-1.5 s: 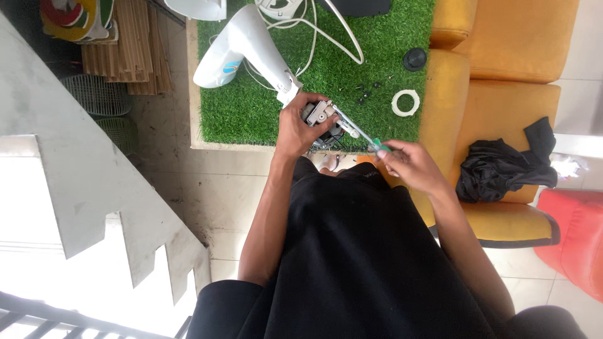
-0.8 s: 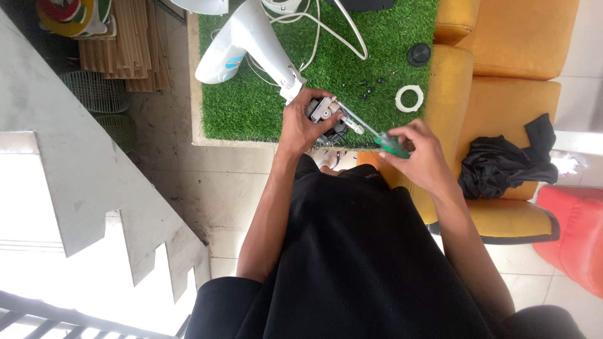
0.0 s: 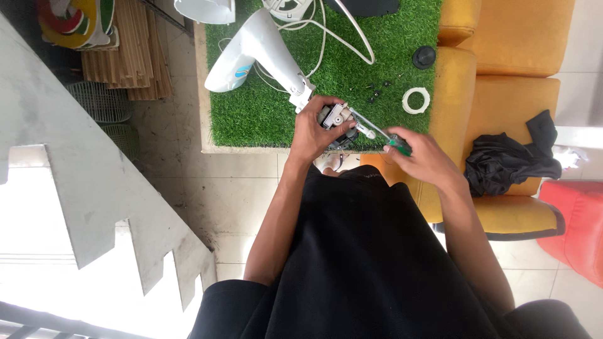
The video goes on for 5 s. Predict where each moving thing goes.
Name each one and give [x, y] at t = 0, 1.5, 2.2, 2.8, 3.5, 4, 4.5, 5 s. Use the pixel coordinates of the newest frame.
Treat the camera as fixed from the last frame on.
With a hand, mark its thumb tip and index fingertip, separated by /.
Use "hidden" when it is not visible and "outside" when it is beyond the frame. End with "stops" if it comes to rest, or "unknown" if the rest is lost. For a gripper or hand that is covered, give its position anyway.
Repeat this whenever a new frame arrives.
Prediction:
green-handled screwdriver: [387, 137] [401, 127] [378, 158] stops
left hand: [354, 125]/[341, 103] [327, 122]/[338, 99] [329, 135]/[340, 100] [330, 126]/[341, 100] [328, 125]/[339, 101] [330, 125]/[337, 100] [327, 136]/[327, 121] [333, 132]/[323, 120]
right hand: [384, 153]/[385, 136] [397, 134]/[392, 124] [379, 170]/[374, 151] [384, 163]/[367, 156] [387, 163]/[372, 165] [392, 170]/[386, 152] [392, 160]/[386, 159] [397, 163]/[384, 165]

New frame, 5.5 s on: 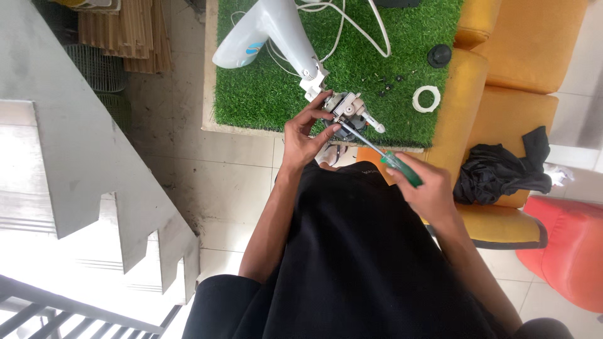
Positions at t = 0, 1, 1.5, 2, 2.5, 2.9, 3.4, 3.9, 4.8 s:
left hand: [339, 127]/[335, 115] [338, 125]/[335, 115] [340, 125]/[338, 114] [339, 126]/[336, 111] [340, 126]/[338, 110] [339, 124]/[338, 110] [339, 125]/[339, 115] [340, 127]/[341, 114] [331, 115]/[330, 108]
right hand: [390, 170]/[396, 151] [390, 174]/[387, 160] [394, 174]/[398, 152] [394, 164]/[385, 162] [398, 168]/[389, 156] [402, 167]/[395, 152] [390, 172]/[397, 150] [406, 167]/[394, 168] [385, 167]/[380, 157]

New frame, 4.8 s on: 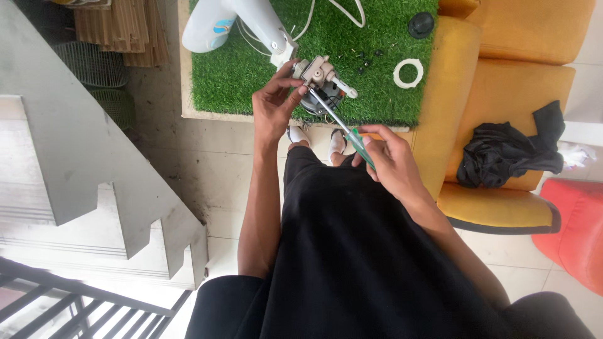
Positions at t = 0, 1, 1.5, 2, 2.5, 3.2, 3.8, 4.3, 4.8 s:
green-handled screwdriver: [349, 132] [353, 134] [359, 136] [328, 90] [398, 51] [358, 97] [346, 130] [376, 92] [411, 60]
white fan body with motor: [262, 23] [262, 25] [261, 22] [259, 21] [254, 13] [251, 18] [252, 25] [268, 16] [264, 7]
small metal screw: hidden hidden hidden [307, 93] [378, 57] hidden hidden hidden hidden
left hand: [304, 90]/[302, 83] [302, 94]/[301, 88] [307, 97]/[301, 93] [308, 100]/[305, 91] [308, 98]/[303, 91] [273, 81]/[271, 76] [249, 27]/[264, 8] [319, 75]/[313, 38] [306, 87]/[306, 40]
right hand: [360, 141]/[356, 132] [365, 144]/[355, 132] [355, 151]/[357, 140] [310, 103]/[315, 94] [374, 66]/[378, 63] [337, 109]/[336, 106] [329, 147]/[331, 145] [355, 101]/[353, 97] [381, 74]/[386, 62]

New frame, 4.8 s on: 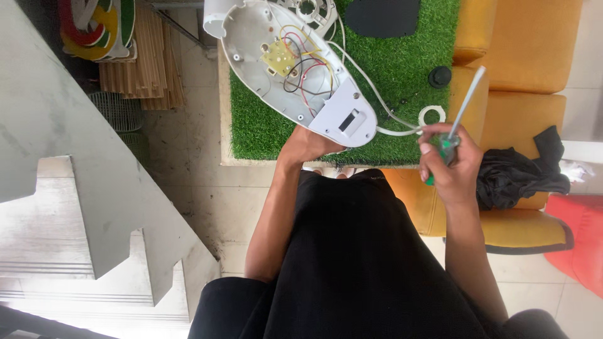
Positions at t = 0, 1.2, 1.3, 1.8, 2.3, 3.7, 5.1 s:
green-handled screwdriver: [450, 137] [385, 100] [383, 102] [466, 109] [462, 137] [388, 129] [422, 174]
white fan body with motor: [306, 85] [309, 108] [309, 107] [322, 94] [323, 81] [353, 84] [347, 79]
left hand: [346, 151]/[344, 111] [323, 144]/[329, 98] [325, 143]/[330, 101] [343, 143]/[342, 121] [351, 144]/[351, 113] [367, 160]/[370, 109] [349, 132]/[355, 104]
right hand: [423, 147]/[426, 136] [383, 115]/[387, 108] [383, 116]/[388, 109] [441, 116]/[440, 118] [440, 144]/[437, 140] [355, 145]/[361, 141] [404, 193]/[419, 156]

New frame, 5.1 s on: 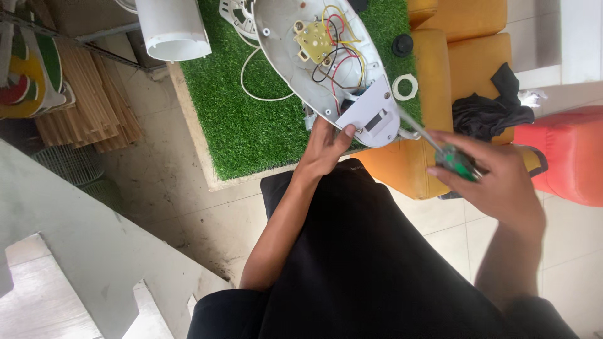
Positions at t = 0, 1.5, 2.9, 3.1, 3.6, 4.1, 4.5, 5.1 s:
green-handled screwdriver: [443, 152] [453, 176] hidden hidden hidden hidden hidden [393, 142]
white fan body with motor: [339, 73] [360, 79] [259, 31] [251, 27] [269, 56] [267, 68] [250, 79] [277, 83]
left hand: [355, 127]/[350, 97] [368, 139]/[361, 101] [289, 127]/[303, 109] [290, 126]/[305, 108] [295, 125]/[307, 104] [298, 122]/[307, 100] [301, 120]/[307, 97] [301, 126]/[308, 97]
right hand: [430, 174]/[435, 134] [456, 197]/[441, 158] [326, 188]/[329, 164] [331, 197]/[336, 172] [325, 202]/[347, 191] [309, 169]/[343, 159] [352, 165]/[379, 160] [434, 178]/[444, 132]

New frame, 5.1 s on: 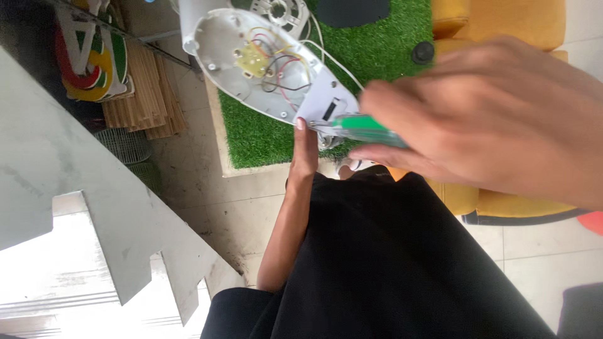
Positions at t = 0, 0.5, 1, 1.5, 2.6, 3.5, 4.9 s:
green-handled screwdriver: [344, 126] [359, 135] [344, 126] [315, 107] [309, 135] [293, 135] [315, 131]
white fan body with motor: [283, 77] [295, 74] [304, 68] [281, 60] [272, 64] [277, 60] [293, 61]
left hand: [299, 118]/[315, 93] [316, 128]/[321, 94] [330, 126]/[327, 93] [318, 115]/[315, 91] [303, 114]/[303, 89] [311, 119]/[312, 87] [319, 113]/[318, 84]
right hand: [381, 164]/[395, 120] [389, 168]/[385, 137] [366, 144]/[369, 116] [344, 133]/[345, 107] [323, 160]/[326, 119] [311, 162]/[299, 122] [321, 157]/[301, 131]

